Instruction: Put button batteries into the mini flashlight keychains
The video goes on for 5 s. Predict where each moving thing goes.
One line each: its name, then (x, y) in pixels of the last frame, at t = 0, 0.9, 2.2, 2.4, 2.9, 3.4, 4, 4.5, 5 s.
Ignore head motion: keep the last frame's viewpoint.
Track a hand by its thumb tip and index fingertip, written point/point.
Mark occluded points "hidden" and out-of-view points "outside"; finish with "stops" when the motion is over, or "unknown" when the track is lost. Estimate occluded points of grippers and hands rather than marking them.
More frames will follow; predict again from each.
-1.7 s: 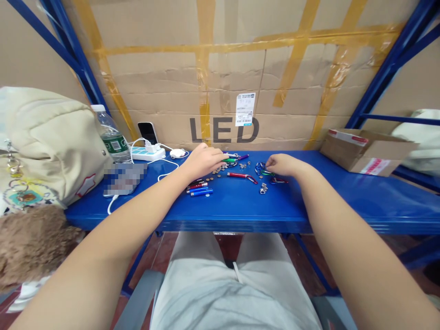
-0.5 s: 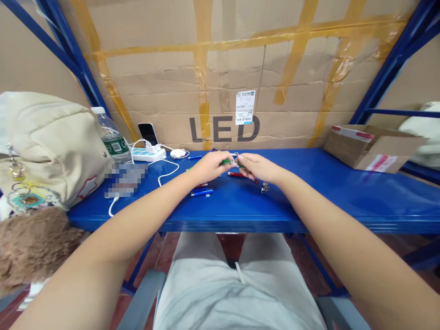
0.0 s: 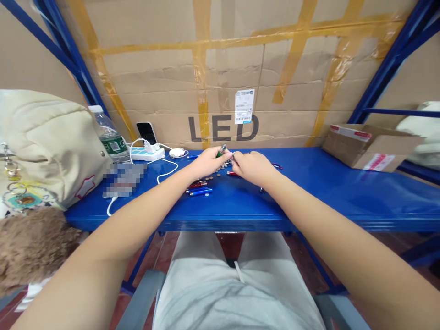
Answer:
green mini flashlight: (221, 153) (224, 161) (254, 141) (258, 138) (238, 155) hidden hidden hidden hidden
blue mini flashlight: (193, 158) (193, 158) (193, 158) (195, 156) (197, 156) (196, 157) (218, 154) (219, 157) (221, 161)
flashlight end cap with green clip: (230, 157) (234, 157) (246, 148) (248, 146) (233, 160) hidden hidden hidden hidden
left hand: (233, 153)/(231, 160) (231, 165)/(227, 166) (199, 160)/(198, 160) (189, 156)/(191, 155) (192, 160)/(194, 156) (191, 159)/(192, 158) (212, 158)/(212, 160) (217, 160)/(216, 164) (219, 164)/(219, 168)
right hand: (233, 162)/(235, 160) (237, 159)/(240, 158) (253, 140)/(251, 147) (257, 140)/(252, 146) (244, 153)/(244, 156) (239, 160)/(237, 162) (233, 158)/(227, 156) (230, 167)/(223, 168) (230, 170)/(222, 172)

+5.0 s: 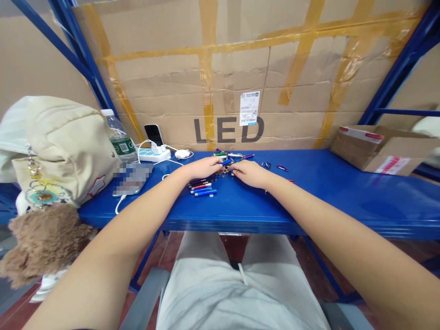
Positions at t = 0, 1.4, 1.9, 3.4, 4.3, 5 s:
right hand: (234, 172)/(226, 173) (233, 174)/(227, 173) (230, 166)/(228, 166) (233, 173)/(226, 168) (234, 168)/(227, 162) (231, 163)/(228, 161)

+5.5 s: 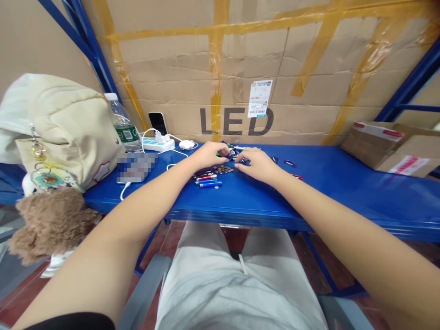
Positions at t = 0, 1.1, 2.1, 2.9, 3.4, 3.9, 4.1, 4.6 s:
flashlight end cap with blue clip: hidden hidden (260, 160) (242, 156) (243, 153) stops
left hand: (226, 160)/(228, 157) (227, 162)/(230, 159) (228, 164)/(230, 161) (232, 162)/(235, 160) (233, 157)/(234, 157) (235, 149)/(233, 153) (235, 150)/(235, 152) (236, 157)/(235, 157)
right hand: (237, 164)/(235, 163) (241, 154)/(238, 150) (261, 161)/(261, 163) (245, 156)/(244, 157) (246, 151)/(250, 158) (247, 149)/(252, 158) (249, 146)/(252, 157) (248, 145)/(251, 158)

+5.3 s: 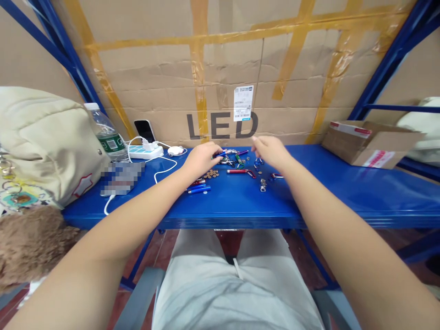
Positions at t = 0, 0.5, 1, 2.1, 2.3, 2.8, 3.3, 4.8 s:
blue mini flashlight: (219, 154) (216, 157) (224, 155) (225, 158) (226, 157) (212, 149) (215, 150) hidden
green mini flashlight body: hidden hidden hidden hidden hidden (190, 167) (202, 160) (213, 166)
flashlight end cap with blue clip: hidden (253, 165) (232, 157) (233, 155) (234, 155) (226, 151) (228, 151) hidden
left hand: (220, 156)/(222, 154) (218, 159)/(220, 156) (227, 157)/(226, 160) (227, 161)/(229, 162) (229, 159)/(228, 163) (211, 150)/(209, 153) (200, 164)/(199, 164) (215, 172)/(217, 168)
right hand: (253, 140)/(254, 153) (252, 166)/(259, 171) (232, 163)/(239, 166) (235, 158)/(238, 159) (235, 158)/(238, 160) (241, 154)/(242, 158) (239, 164)/(241, 169) (221, 166)/(219, 166)

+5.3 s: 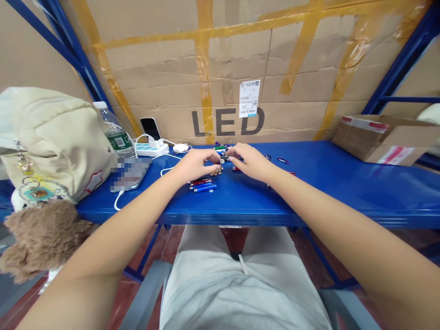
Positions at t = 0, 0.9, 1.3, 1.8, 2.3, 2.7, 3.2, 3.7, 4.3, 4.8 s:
right hand: (229, 160)/(223, 158) (235, 170)/(232, 170) (233, 170)/(232, 170) (233, 166)/(230, 166) (228, 164)/(227, 165) (224, 165)/(221, 163) (225, 174)/(218, 174) (227, 176)/(226, 175) (223, 161)/(222, 161) (221, 173)/(220, 174)

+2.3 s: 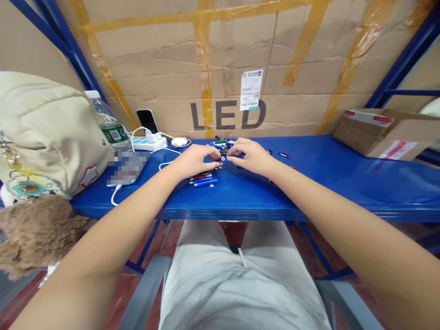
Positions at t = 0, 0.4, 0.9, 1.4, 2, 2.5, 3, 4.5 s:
green mini flashlight body: (219, 159) (218, 160) (214, 150) (216, 154) (217, 156) (214, 156) (214, 154) (216, 159)
left hand: (219, 164)/(220, 162) (219, 163)/(221, 160) (215, 156)/(216, 153) (216, 160)/(216, 156) (219, 162)/(220, 159) (215, 159)/(217, 156) (215, 160)/(216, 156) (218, 163)/(219, 160)
right hand: (229, 158)/(228, 159) (225, 159)/(222, 157) (226, 168)/(218, 169) (227, 170)/(226, 170) (224, 155)/(223, 155) (222, 167)/(221, 168) (217, 190)/(213, 191) (225, 157)/(221, 160)

